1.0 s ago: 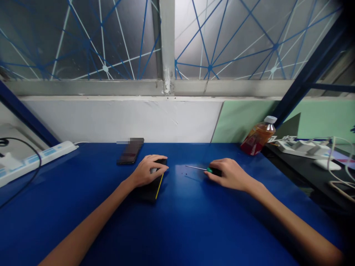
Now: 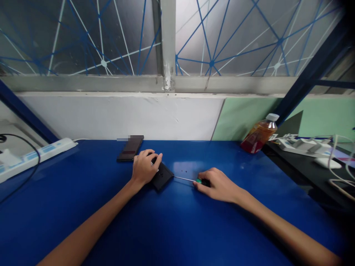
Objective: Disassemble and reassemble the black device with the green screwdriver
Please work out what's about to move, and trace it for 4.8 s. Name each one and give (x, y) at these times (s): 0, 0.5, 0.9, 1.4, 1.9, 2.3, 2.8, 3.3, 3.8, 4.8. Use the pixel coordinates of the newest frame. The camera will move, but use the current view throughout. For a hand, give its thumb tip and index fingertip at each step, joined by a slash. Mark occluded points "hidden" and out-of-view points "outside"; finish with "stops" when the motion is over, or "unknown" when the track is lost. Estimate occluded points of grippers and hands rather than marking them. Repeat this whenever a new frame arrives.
green and black screwdriver: (198, 181) (198, 181) (198, 181) (198, 180) (200, 180) (202, 178) (201, 175) (198, 172) (193, 169) (194, 171)
left hand: (161, 155)/(160, 159) (162, 155)/(160, 160) (163, 155)/(159, 160) (162, 155)/(159, 161) (159, 158)/(155, 162) (158, 158)/(153, 163) (158, 159)/(153, 161) (174, 192)/(174, 166) (169, 190)/(171, 164) (169, 190)/(171, 164)
right hand: (195, 183)/(206, 189) (195, 183)/(205, 189) (196, 182)/(206, 189) (195, 182)/(206, 188) (198, 184)/(203, 180) (198, 178)/(206, 181) (197, 177)/(205, 177) (195, 176)/(202, 174) (194, 163)/(198, 173) (193, 173)/(198, 172)

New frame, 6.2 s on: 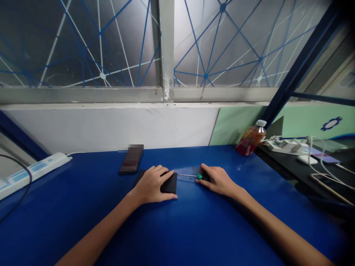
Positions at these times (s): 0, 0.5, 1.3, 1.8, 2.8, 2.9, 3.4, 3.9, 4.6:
green and black screwdriver: (199, 177) (199, 176) (198, 177) (199, 176) (201, 176) (201, 177) (206, 168) (202, 187) (201, 187)
left hand: (177, 198)/(175, 172) (177, 197)/(175, 172) (180, 195)/(176, 172) (180, 195)/(176, 172) (185, 205)/(185, 180) (185, 204)/(185, 178) (187, 204)/(192, 179) (177, 194)/(178, 173) (177, 194)/(178, 173)
right hand: (197, 179)/(202, 175) (198, 179)/(203, 177) (196, 181)/(200, 177) (197, 178)/(204, 176) (199, 178)/(206, 178) (200, 179)/(206, 178) (205, 170)/(212, 172) (201, 189)/(215, 191) (200, 189)/(212, 191)

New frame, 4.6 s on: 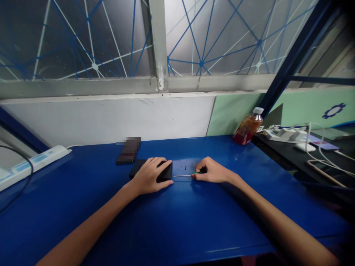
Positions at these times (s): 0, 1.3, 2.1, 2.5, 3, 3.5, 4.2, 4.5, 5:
left hand: (172, 181)/(173, 162) (172, 180)/(171, 161) (169, 179)/(175, 165) (165, 178)/(173, 174) (166, 178)/(173, 173) (171, 177)/(175, 172) (170, 178)/(175, 172) unknown
right hand: (194, 176)/(206, 178) (190, 180)/(200, 176) (192, 173)/(196, 174) (192, 180)/(198, 173) (191, 177)/(198, 174) (190, 171)/(199, 176) (190, 170)/(200, 176) (191, 176)/(199, 171) (191, 172)/(198, 174)

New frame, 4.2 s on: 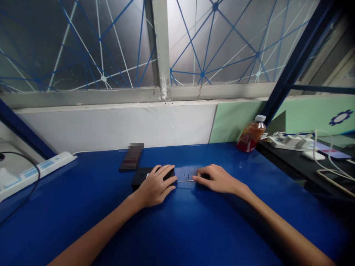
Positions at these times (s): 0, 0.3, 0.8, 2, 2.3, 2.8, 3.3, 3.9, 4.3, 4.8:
right hand: (193, 179)/(204, 185) (195, 185)/(203, 180) (194, 181)/(201, 183) (195, 185)/(202, 180) (196, 188)/(201, 180) (196, 187)/(202, 180) (195, 183)/(201, 178) stops

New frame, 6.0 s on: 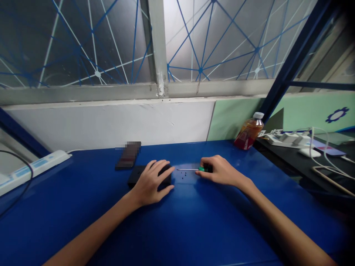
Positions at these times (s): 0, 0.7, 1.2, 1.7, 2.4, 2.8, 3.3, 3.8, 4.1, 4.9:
green and black screwdriver: (200, 169) (199, 168) (201, 166) (201, 166) (200, 167) (200, 168) (200, 167) (204, 158) (200, 156) (205, 155)
black device casing: (150, 176) (152, 173) (143, 162) (155, 163) stops
green circuit board on metal tray: hidden hidden hidden (143, 165) (141, 164) (141, 160) (141, 157) (155, 165) (171, 199) (174, 192)
left hand: (171, 185)/(176, 169) (162, 182)/(162, 164) (142, 152)/(153, 155) (150, 160)/(150, 158) (148, 162)/(146, 158) (146, 159)/(147, 154) (148, 159)/(144, 150) (158, 161)/(162, 158) (169, 196)/(175, 185) (175, 215)/(179, 177)
right hand: (197, 171)/(204, 172) (196, 170)/(205, 173) (198, 167)/(207, 170) (198, 168)/(205, 170) (198, 169)/(205, 172) (198, 169)/(206, 172) (197, 169)/(204, 170) (204, 162)/(204, 162) (205, 161)/(206, 155) (204, 155)/(207, 141)

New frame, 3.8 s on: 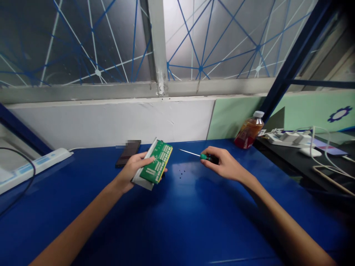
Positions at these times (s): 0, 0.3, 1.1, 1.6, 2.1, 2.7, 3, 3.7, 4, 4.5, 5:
green and black screwdriver: (203, 157) (199, 154) (203, 154) (205, 159) (204, 160) (203, 161) (193, 158) (191, 157) (189, 157) (185, 158) (188, 159)
green circuit board on metal tray: (154, 163) (169, 197) (173, 190) stops
left hand: (157, 159)/(161, 156) (167, 194)/(174, 183) (173, 212)/(178, 175) (174, 206)/(178, 176) (174, 205)/(178, 177) (175, 205)/(179, 177) (175, 205)/(178, 177) (176, 205)/(179, 177) (178, 205)/(179, 179) (184, 174)/(187, 176) (186, 176)/(188, 179)
right hand: (203, 161)/(202, 161) (203, 160)/(204, 153) (202, 154)/(206, 140) (201, 162)/(200, 142) (202, 165)/(199, 144) (199, 165)/(197, 143) (191, 164)/(193, 142) (187, 164)/(188, 148) (185, 165)/(186, 148) (183, 164)/(182, 149) (185, 166)/(185, 154)

